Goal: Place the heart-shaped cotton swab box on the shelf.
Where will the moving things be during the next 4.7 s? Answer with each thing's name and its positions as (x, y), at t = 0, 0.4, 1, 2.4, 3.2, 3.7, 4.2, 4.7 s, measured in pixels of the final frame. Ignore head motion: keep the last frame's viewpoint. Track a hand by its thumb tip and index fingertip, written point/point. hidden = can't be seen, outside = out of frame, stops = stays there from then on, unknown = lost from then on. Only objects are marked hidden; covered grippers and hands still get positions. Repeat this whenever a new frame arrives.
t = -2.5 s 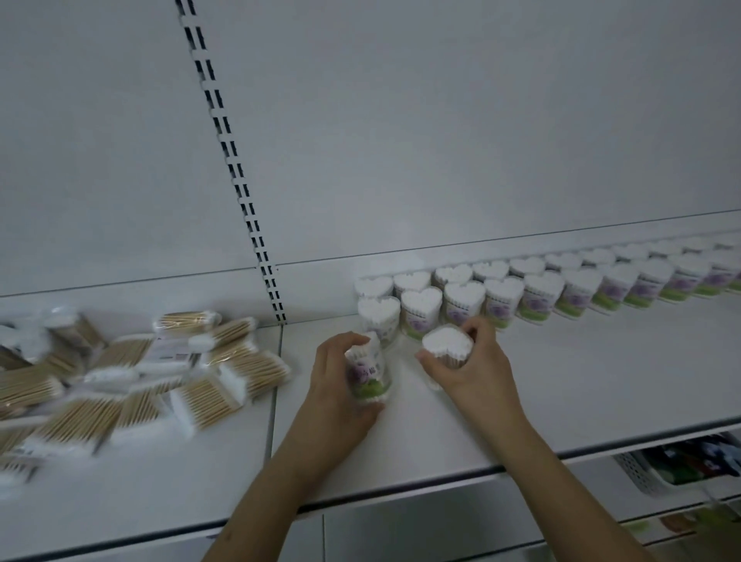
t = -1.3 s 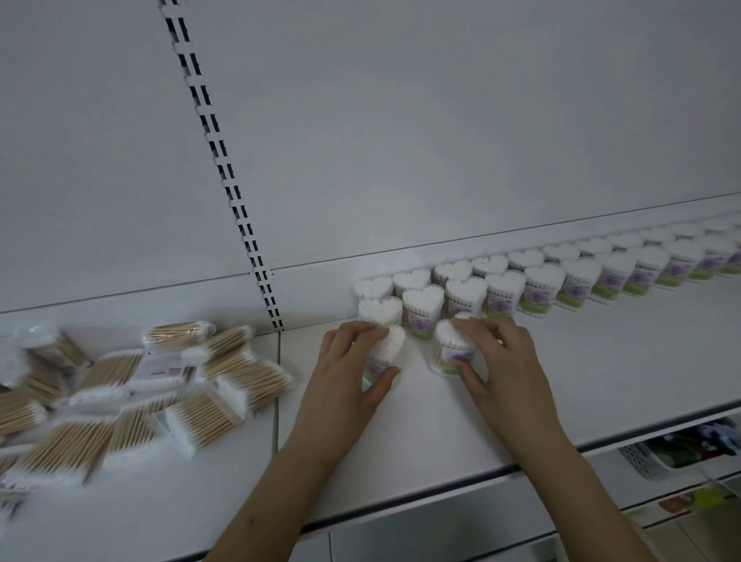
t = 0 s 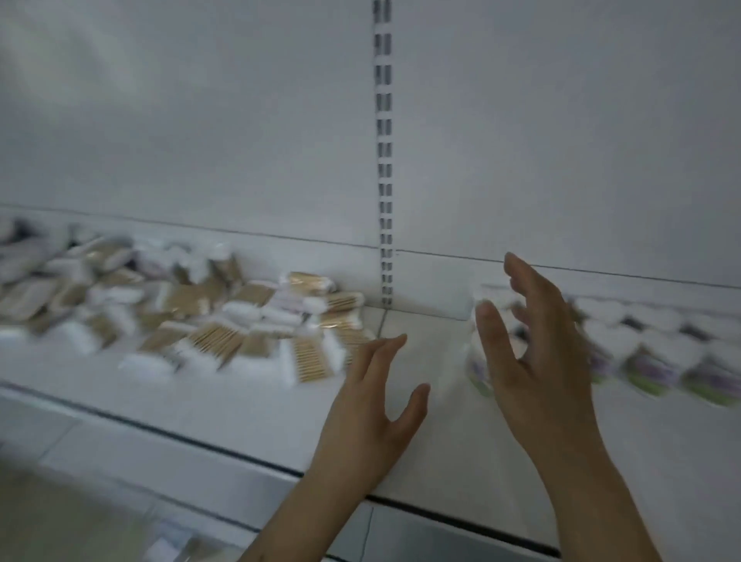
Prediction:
left hand: (427, 384)/(407, 331) (218, 439)/(203, 395) outside outside outside outside outside outside
right hand: (489, 309)/(506, 253) (180, 337)/(208, 281) outside outside outside outside outside outside

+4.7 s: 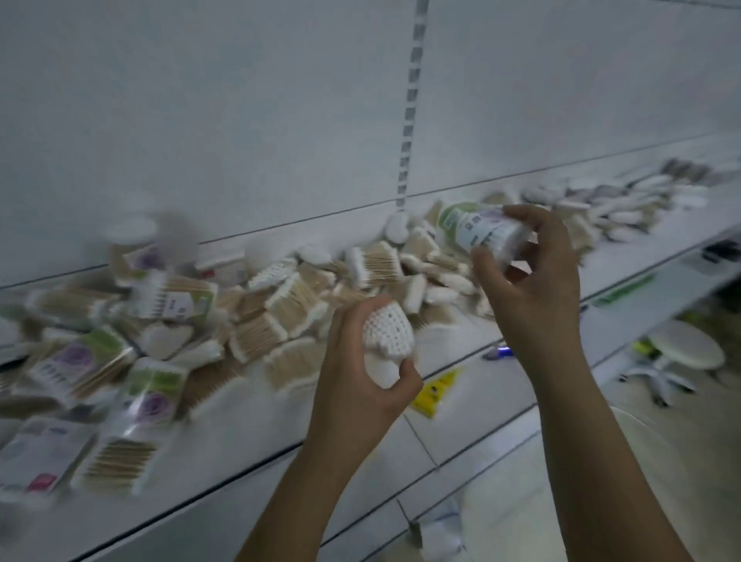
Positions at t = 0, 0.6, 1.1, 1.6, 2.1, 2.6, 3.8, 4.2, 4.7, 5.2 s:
heart-shaped cotton swab box: (388, 336) (683, 348) outside outside outside outside (738, 175) (726, 171) (719, 165) (718, 168)
heart-shaped cotton swab box: (483, 232) outside outside outside outside outside outside outside (740, 156) outside
left hand: (409, 360)/(393, 302) (710, 377)/(715, 323) outside outside outside outside outside outside/(740, 158) outside/(729, 151) (727, 167)/(718, 160)
right hand: (482, 245)/(510, 212) outside outside outside outside outside outside outside/(739, 146) (736, 163)/(730, 153) (735, 165)/(732, 154)

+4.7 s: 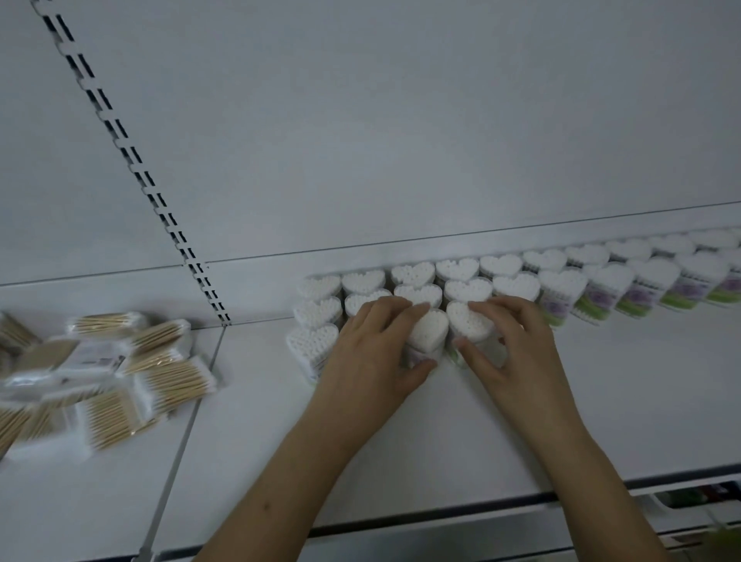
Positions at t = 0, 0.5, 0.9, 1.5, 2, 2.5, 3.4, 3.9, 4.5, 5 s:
heart-shaped cotton swab box: (369, 351) (379, 353) (380, 341) (377, 344) (359, 353) stops
left hand: (429, 358)/(421, 309) (370, 360)/(368, 330) (384, 351)/(367, 328) (379, 362)/(368, 327) (321, 391)/(301, 341) outside outside outside outside outside
right hand: (458, 343)/(469, 308) (454, 349)/(459, 314) (467, 343)/(466, 309) (427, 347)/(424, 316) (334, 265)/(332, 227) outside unknown

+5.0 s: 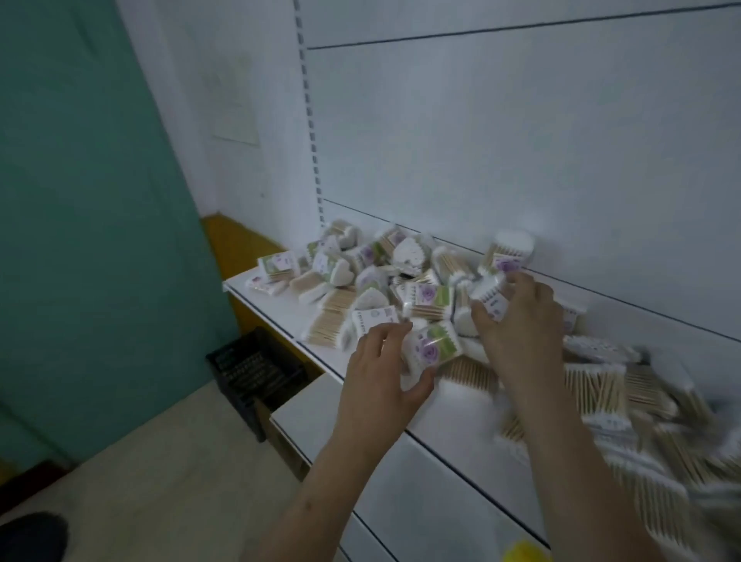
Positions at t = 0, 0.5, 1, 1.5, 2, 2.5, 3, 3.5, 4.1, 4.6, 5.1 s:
heart-shaped cotton swab box: (433, 345) (432, 347) (428, 344) outside hidden hidden hidden hidden hidden hidden hidden
heart-shaped cotton swab box: (491, 297) (493, 303) (563, 336) outside hidden hidden hidden hidden hidden hidden hidden
left hand: (431, 367)/(413, 326) (440, 371)/(424, 330) (434, 371)/(432, 327) outside/(712, 547) unknown
right hand: (475, 306)/(509, 279) (469, 310)/(506, 288) (545, 321)/(575, 349) unknown

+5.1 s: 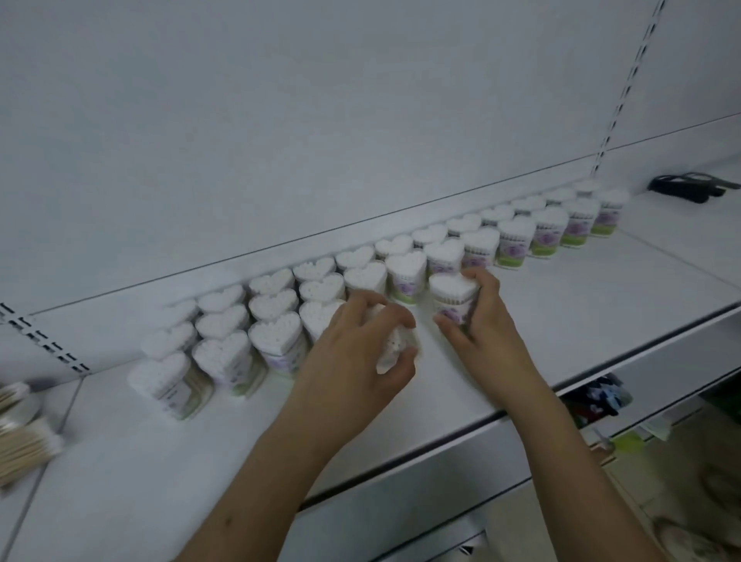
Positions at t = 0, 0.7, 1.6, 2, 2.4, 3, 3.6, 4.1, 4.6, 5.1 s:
heart-shaped cotton swab box: (391, 342) (390, 317) (383, 304) (325, 327) hidden hidden hidden hidden hidden hidden
heart-shaped cotton swab box: (453, 301) (433, 308) (419, 299) (366, 317) hidden hidden hidden hidden hidden hidden
left hand: (414, 352)/(413, 324) (391, 340)/(390, 305) (380, 328)/(372, 282) (343, 321)/(318, 273) (41, 472)/(11, 425) outside unknown
right hand: (437, 313)/(460, 272) (437, 315)/(444, 271) (412, 306)/(427, 258) (381, 244)/(402, 194) outside unknown

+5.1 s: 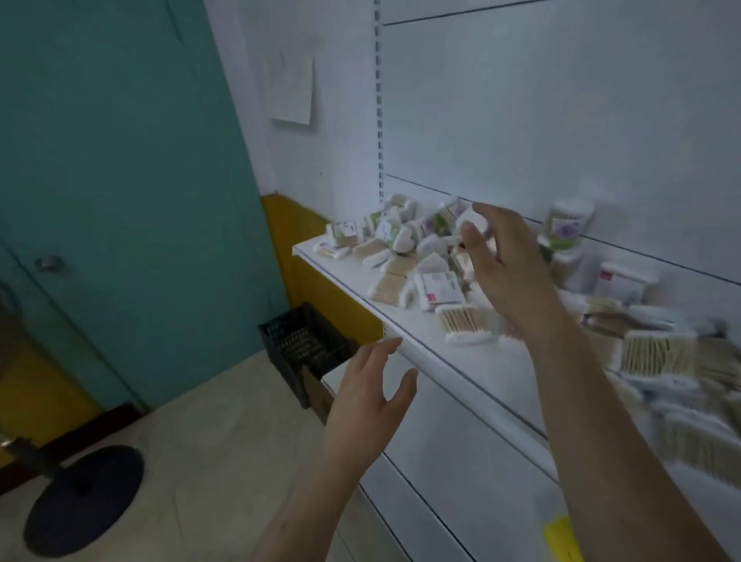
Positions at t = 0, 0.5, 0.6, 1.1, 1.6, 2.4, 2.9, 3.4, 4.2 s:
heart-shaped cotton swab box: (567, 224) (567, 224) (567, 224) (557, 226) (612, 232) hidden hidden hidden hidden
left hand: (416, 368)/(404, 332) (486, 275)/(487, 245) (491, 275)/(489, 244) (491, 282)/(496, 248) (489, 275)/(505, 243) unknown
right hand: (468, 222)/(471, 206) (562, 206)/(595, 181) (556, 215)/(592, 188) (536, 227)/(564, 204) (581, 224)/(637, 194) unknown

